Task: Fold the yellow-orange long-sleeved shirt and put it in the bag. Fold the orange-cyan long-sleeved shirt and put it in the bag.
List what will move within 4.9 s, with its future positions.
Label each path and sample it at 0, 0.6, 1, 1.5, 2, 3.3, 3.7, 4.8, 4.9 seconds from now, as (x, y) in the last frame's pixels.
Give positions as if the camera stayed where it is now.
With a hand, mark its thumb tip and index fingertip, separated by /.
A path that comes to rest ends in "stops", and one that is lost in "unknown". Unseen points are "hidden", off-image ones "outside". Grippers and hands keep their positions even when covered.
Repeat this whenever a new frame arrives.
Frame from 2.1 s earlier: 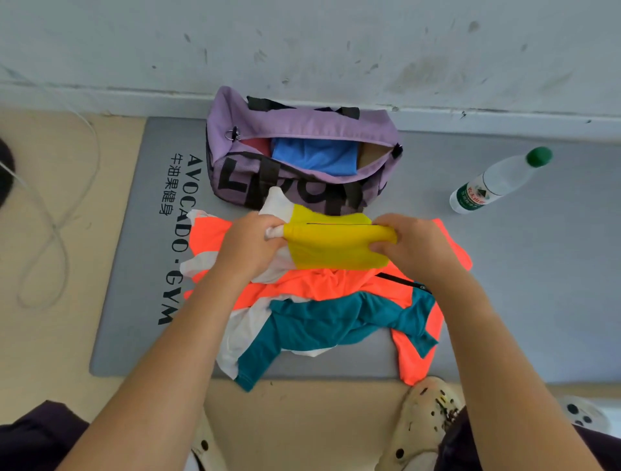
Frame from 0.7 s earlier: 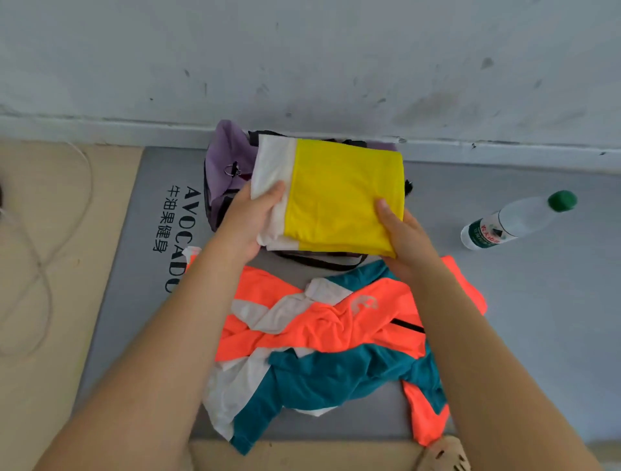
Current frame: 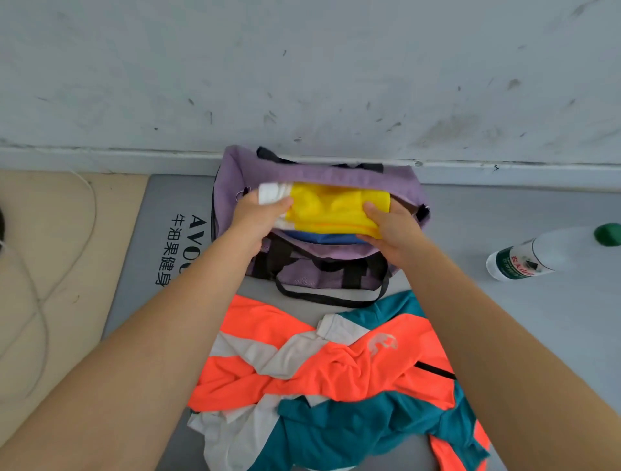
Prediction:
yellow and white shirt: (326, 209) (324, 220) (369, 218) (369, 218) hidden hidden hidden hidden hidden
orange and teal zip-neck shirt: (330, 359) (330, 359) (330, 359) (344, 374) outside outside outside outside outside
left hand: (290, 203)/(285, 194) (294, 233)/(262, 217) (309, 297)/(301, 273) (334, 398)/(330, 353) unknown
right hand: (364, 204)/(365, 198) (361, 234)/(391, 236) (383, 294)/(390, 294) (358, 393)/(364, 396) unknown

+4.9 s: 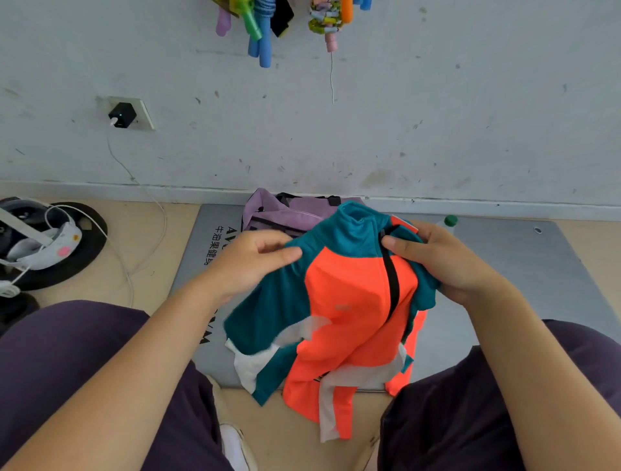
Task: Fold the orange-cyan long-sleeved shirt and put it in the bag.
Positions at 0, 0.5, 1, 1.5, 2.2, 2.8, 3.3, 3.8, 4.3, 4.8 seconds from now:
orange and teal zip-neck shirt: (340, 311) (337, 312) (312, 326) (327, 324) (328, 308) (325, 315) (327, 324) (310, 294) (317, 301) (322, 303)
left hand: (301, 253)/(296, 263) (313, 260)/(320, 264) (337, 284)/(330, 279) (320, 280)/(312, 274) (302, 261)/(295, 263) (321, 249)/(317, 261) (344, 281)/(345, 266) (292, 210)/(303, 201) (296, 233)/(301, 220) (281, 227)/(273, 232)
right hand: (384, 241)/(369, 234) (376, 246)/(361, 236) (331, 257)/(337, 273) (370, 234)/(382, 250) (407, 212)/(392, 221) (391, 220)/(378, 227) (355, 230)/(348, 226) (344, 260)/(330, 267) (362, 243)/(340, 251) (398, 216)/(381, 218)

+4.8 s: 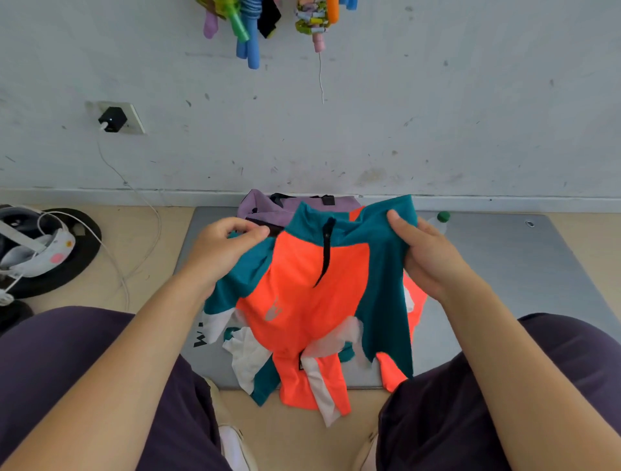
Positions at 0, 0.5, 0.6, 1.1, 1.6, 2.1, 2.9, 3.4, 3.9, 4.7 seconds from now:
orange and teal zip-neck shirt: (315, 301) (326, 307) (326, 303) (320, 300) (317, 306) (307, 307) (312, 309) (333, 298) (328, 308) (326, 327)
left hand: (272, 228)/(265, 233) (247, 212)/(257, 222) (252, 215)/(261, 229) (280, 237)/(288, 238) (271, 235)/(282, 248) (266, 216)/(273, 222) (246, 212)/(252, 218) (256, 218)/(246, 245) (264, 219)/(269, 221) (265, 291)/(228, 288)
right hand: (388, 214)/(371, 216) (389, 218)/(379, 224) (396, 215)/(382, 217) (401, 213)/(389, 213) (397, 215)/(388, 216) (355, 270)/(348, 266) (369, 269)/(373, 277) (399, 216)/(403, 237) (411, 205)/(399, 213) (386, 279)/(428, 277)

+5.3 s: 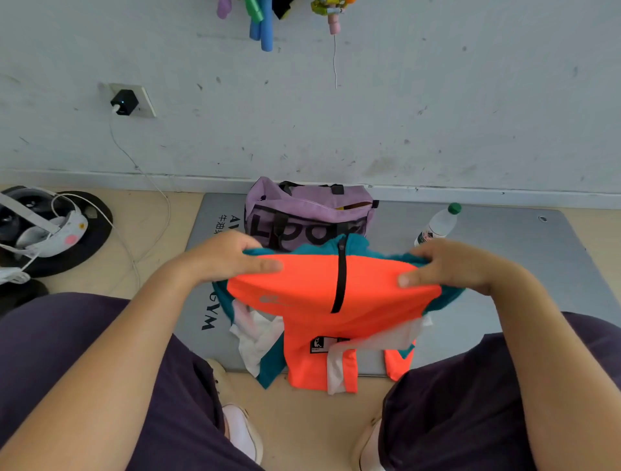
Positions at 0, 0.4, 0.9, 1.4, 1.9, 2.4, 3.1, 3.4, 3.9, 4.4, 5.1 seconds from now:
orange and teal zip-neck shirt: (335, 306) (343, 301) (338, 255) (341, 219) (316, 273) (305, 302) (307, 315) (306, 313) (310, 291) (312, 287) (317, 235)
left hand: (285, 262)/(257, 270) (278, 261)/(279, 266) (260, 134)/(208, 139) (206, 27)/(132, 65) (265, 202)/(249, 212) (262, 238)/(253, 226) (255, 284)/(253, 298) (254, 291)/(256, 298) (226, 262)/(223, 256) (234, 258)/(236, 252) (197, 199)/(201, 200)
right hand: (391, 283)/(405, 284) (407, 249)/(398, 261) (461, 153)/(463, 161) (584, 46)/(530, 63) (367, 196)/(377, 205) (360, 227)/(365, 223) (363, 292)/(369, 301) (364, 290)/(365, 298) (389, 261)/(387, 262) (389, 258)/(387, 254) (430, 209)/(433, 214)

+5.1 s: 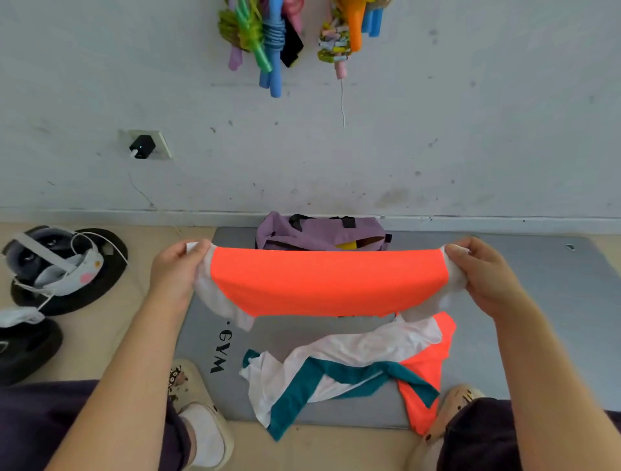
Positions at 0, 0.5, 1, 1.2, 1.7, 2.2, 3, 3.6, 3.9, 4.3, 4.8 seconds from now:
orange and teal zip-neck shirt: (328, 280) (327, 294) (326, 324) (324, 338) (323, 360) (324, 362) (323, 361) (322, 360) (321, 346) (318, 343) (320, 349)
left hand: (205, 244)/(209, 245) (223, 241)/(219, 242) (248, 336)/(240, 349) (252, 368)/(240, 368) (251, 360)/(246, 360) (295, 318)/(281, 321) (296, 323)/(282, 328) (299, 317)/(291, 304) (295, 302)/(290, 293) (328, 382)/(324, 362) (333, 386)/(327, 360)
right hand: (448, 249)/(452, 256) (441, 256)/(441, 256) (412, 348)/(415, 356) (406, 373)/(415, 371) (402, 364)/(410, 359) (349, 317)/(362, 318) (349, 320)/(359, 326) (347, 315)/(352, 300) (349, 299)/(352, 290) (387, 363)/(399, 363) (406, 407)/(416, 414)

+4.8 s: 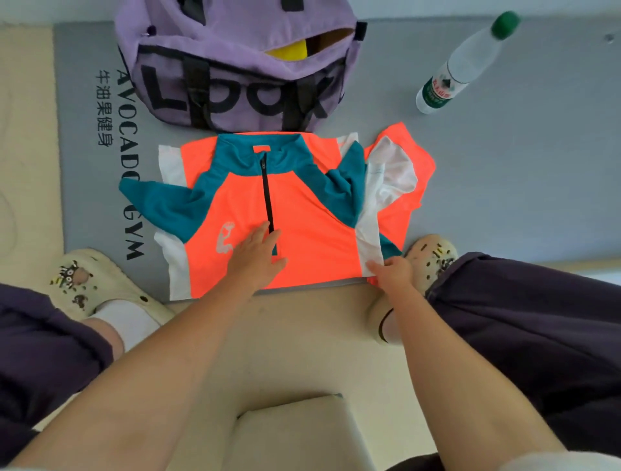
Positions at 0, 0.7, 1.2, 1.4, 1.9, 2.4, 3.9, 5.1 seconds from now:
left hand: (285, 257)/(277, 228) (307, 220)/(295, 198) (306, 214)/(296, 196) (310, 209)/(296, 195) (337, 217)/(325, 195) (310, 175)/(330, 195) (287, 155)/(283, 149) (299, 167)/(295, 143)
right hand: (368, 263)/(379, 272) (317, 177)/(328, 165) (379, 182)/(398, 178) (396, 183)/(405, 179) (391, 190)/(408, 189) (354, 191)/(369, 193) (332, 158)/(348, 166) (353, 167)/(355, 167)

